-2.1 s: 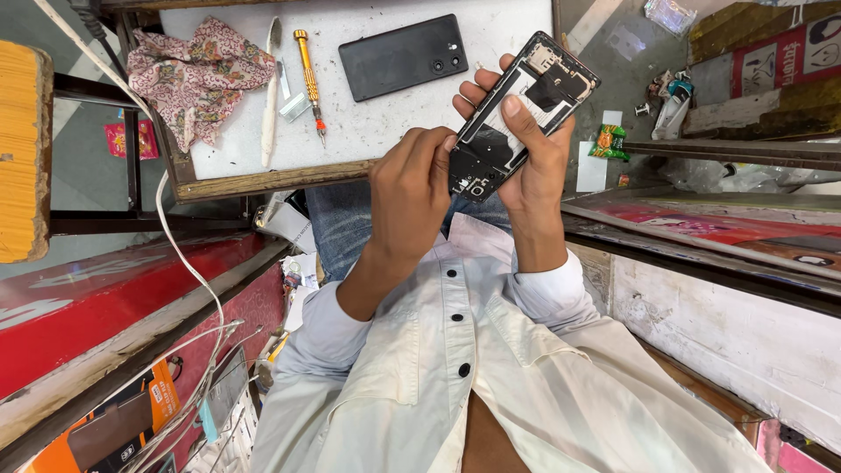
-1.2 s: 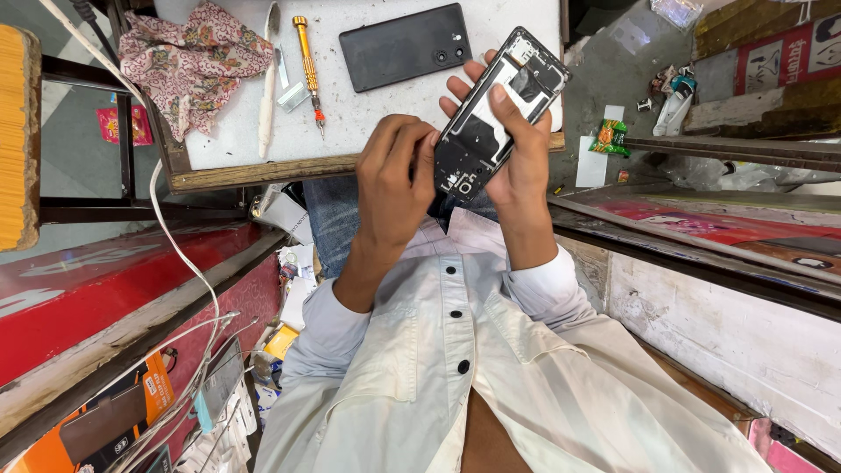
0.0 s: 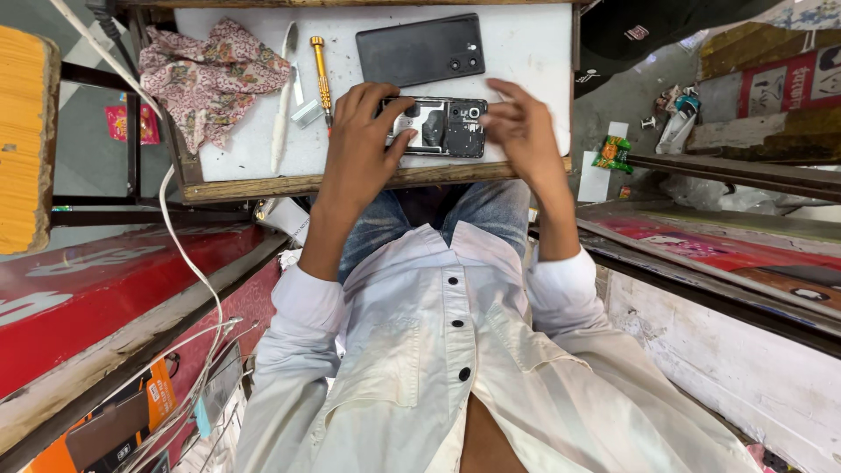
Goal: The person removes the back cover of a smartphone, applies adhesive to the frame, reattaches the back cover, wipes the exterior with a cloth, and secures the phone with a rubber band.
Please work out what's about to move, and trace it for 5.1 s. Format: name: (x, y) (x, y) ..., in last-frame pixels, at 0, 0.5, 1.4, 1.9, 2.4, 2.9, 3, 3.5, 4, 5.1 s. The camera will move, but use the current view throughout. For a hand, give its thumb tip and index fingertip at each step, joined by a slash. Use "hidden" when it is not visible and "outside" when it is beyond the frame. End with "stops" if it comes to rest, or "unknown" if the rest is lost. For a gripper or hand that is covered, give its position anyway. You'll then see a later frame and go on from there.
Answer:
glue tube with green nozzle: hidden hidden (489, 113) (482, 124) (481, 139) (459, 127) (453, 143) (459, 129) (457, 127) (448, 75)
left hand: (413, 134)/(410, 103) outside outside (462, 136)/(474, 112) (470, 174)/(478, 158) (454, 144)/(442, 124) (450, 147)/(441, 119) (456, 141)/(457, 119) (464, 137)/(454, 124) (449, 76)/(459, 66)
right hand: (490, 121)/(484, 82) (486, 77)/(468, 56) (503, 124)/(482, 107) (483, 131)/(486, 99) (501, 121)/(487, 110) (476, 137)/(473, 120) (471, 147)/(467, 130) (471, 140)/(465, 130) (462, 144)/(460, 141) (479, 141)/(487, 123)

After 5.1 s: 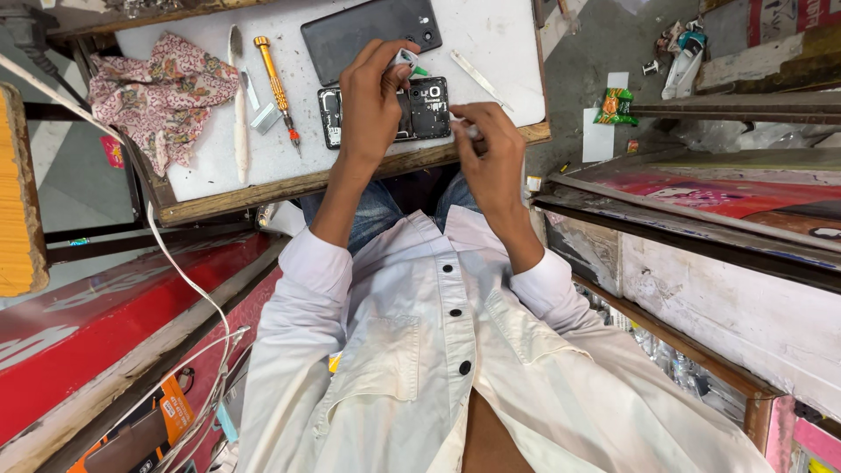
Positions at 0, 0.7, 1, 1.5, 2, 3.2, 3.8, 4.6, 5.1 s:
glue tube with green nozzle: (406, 60) (424, 54) (428, 55) (425, 47) (421, 47) (411, 50) (400, 53) (385, 54) (372, 55)
left hand: (407, 62)/(416, 49) (404, 64)/(428, 36) (410, 65)/(431, 35) (425, 44)/(436, 35) (410, 48)/(429, 38) (391, 63)/(414, 36) (384, 64)/(405, 38) (367, 72)/(388, 39) (355, 74)/(372, 37)
right hand: (450, 126)/(454, 106) (425, 147)/(472, 43) (424, 149)/(475, 44) (425, 140)/(470, 44) (427, 142)/(471, 44) (430, 146)/(485, 38) stops

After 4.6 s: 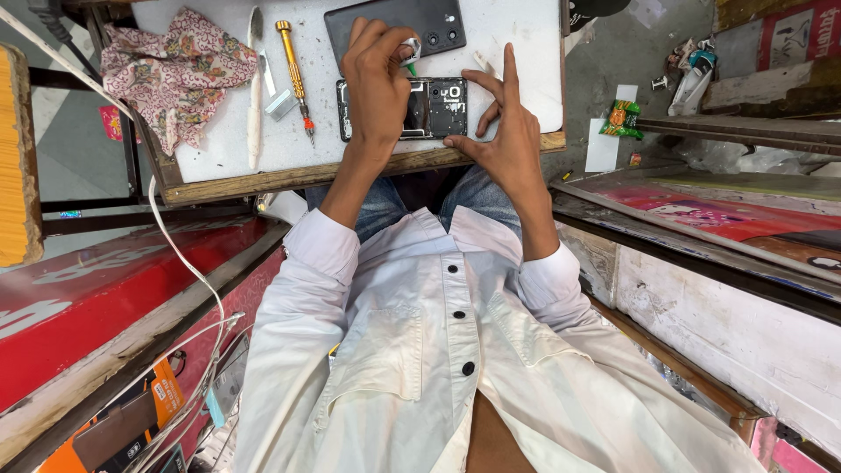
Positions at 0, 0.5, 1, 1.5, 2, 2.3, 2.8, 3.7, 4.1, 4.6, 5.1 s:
glue tube with green nozzle: (409, 50) (396, 50) (382, 52) (364, 54) (351, 54) (342, 54) (330, 56) (323, 72) (325, 79) (327, 94) (331, 114)
left hand: (388, 67)/(413, 35) (376, 68)/(397, 32) (365, 65)/(383, 28) (347, 66)/(364, 30) (333, 62)/(348, 34) (324, 61)/(339, 32) (316, 67)/(327, 32) (309, 83)/(317, 46) (311, 94)/(319, 59) (313, 104)/(322, 71) (319, 128)/(327, 92)

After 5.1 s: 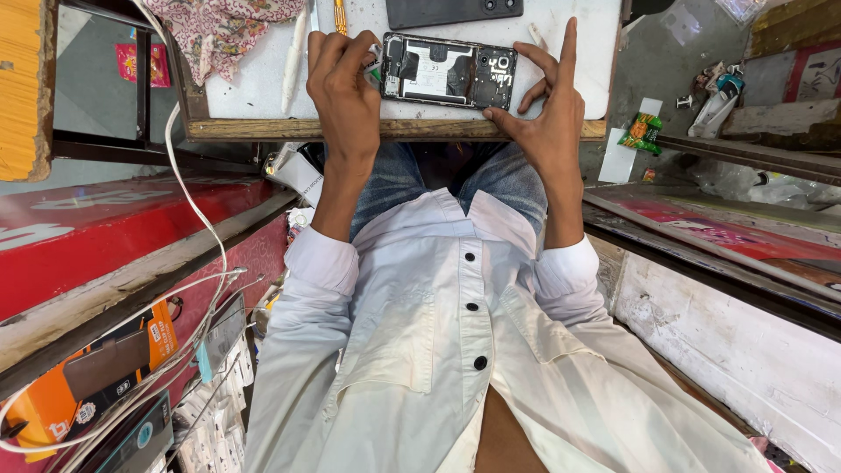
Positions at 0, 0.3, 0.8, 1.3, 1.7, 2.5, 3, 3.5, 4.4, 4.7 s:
glue tube with green nozzle: (371, 60) (372, 69) (373, 76) (383, 75) (388, 75) (403, 73) (411, 73) (421, 72) (430, 76) (435, 75)
left hand: (355, 74)/(371, 34) (354, 86)/(369, 45) (355, 93)/(372, 54) (362, 95)/(380, 52) (368, 93)/(386, 52) (380, 94)/(403, 55) (391, 93)/(412, 54) (401, 93)/(424, 53) (411, 95)/(433, 55) (416, 97)/(437, 54)

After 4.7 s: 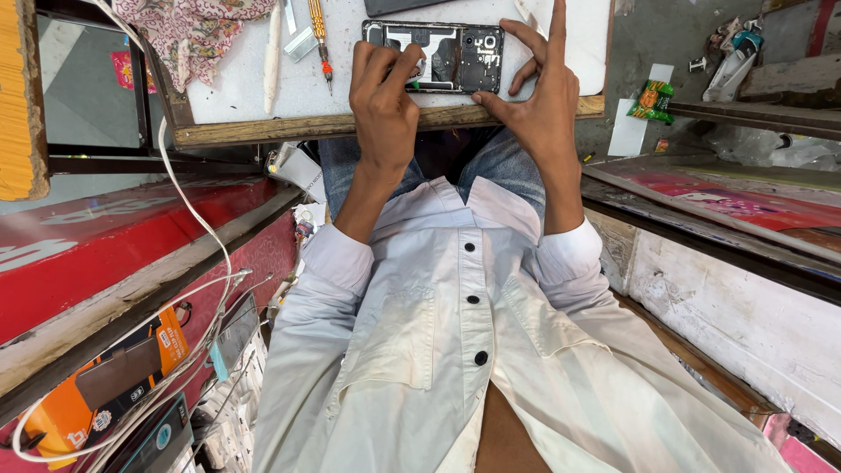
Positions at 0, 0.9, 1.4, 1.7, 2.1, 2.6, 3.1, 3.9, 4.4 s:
glue tube with green nozzle: (417, 68) (433, 69) (444, 67) (447, 69) (453, 69) (457, 69) (462, 67) (477, 66) (481, 66)
left hand: (399, 92)/(415, 46) (415, 89)/(434, 49) (423, 87)/(448, 48) (427, 86)/(451, 50) (432, 84)/(457, 51) (436, 86)/(461, 49) (441, 84)/(468, 47) (452, 83)/(481, 49) (457, 78)/(487, 48)
right hand: (477, 96)/(564, 3) (493, 96)/outside (499, 97)/(556, 3) (499, 98)/(541, 2) (502, 94)/(521, 12) (507, 98)/(531, 12) (508, 98)/(537, 6) (510, 102)/(543, 3) (510, 103)/(544, 2)

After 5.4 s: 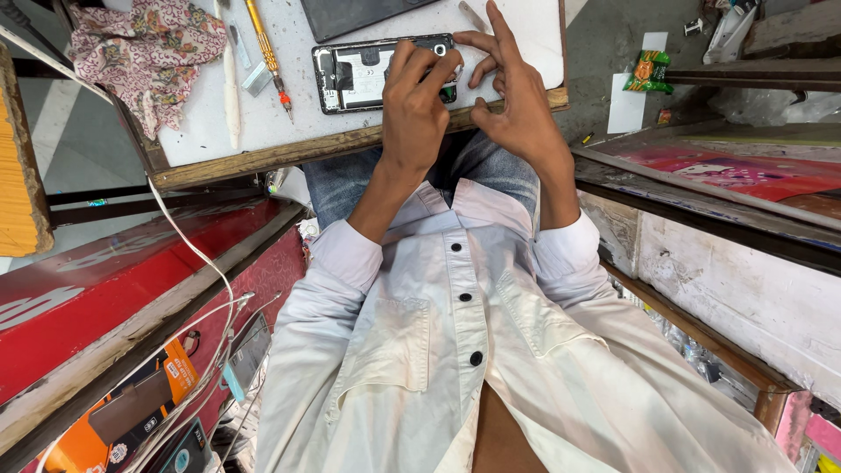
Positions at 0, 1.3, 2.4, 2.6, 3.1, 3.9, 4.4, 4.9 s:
glue tube with green nozzle: (452, 72) (450, 58) (448, 37) (448, 36) (445, 20) (442, 7) outside (541, 47)
left hand: (433, 87)/(455, 54) (432, 77)/(456, 32) (429, 51)/(453, 9) (428, 51)/(452, 9) (430, 36)/outside (428, 20)/outside (417, 19)/outside (531, 47)/(531, 17)
right hand: (481, 107)/(495, 6) (478, 113)/(494, 7) (477, 116)/(493, 2) (479, 117)/(492, 2) (479, 115)/outside (480, 116)/(494, 1) (482, 119)/(500, 5) (542, 88)/(557, 48)

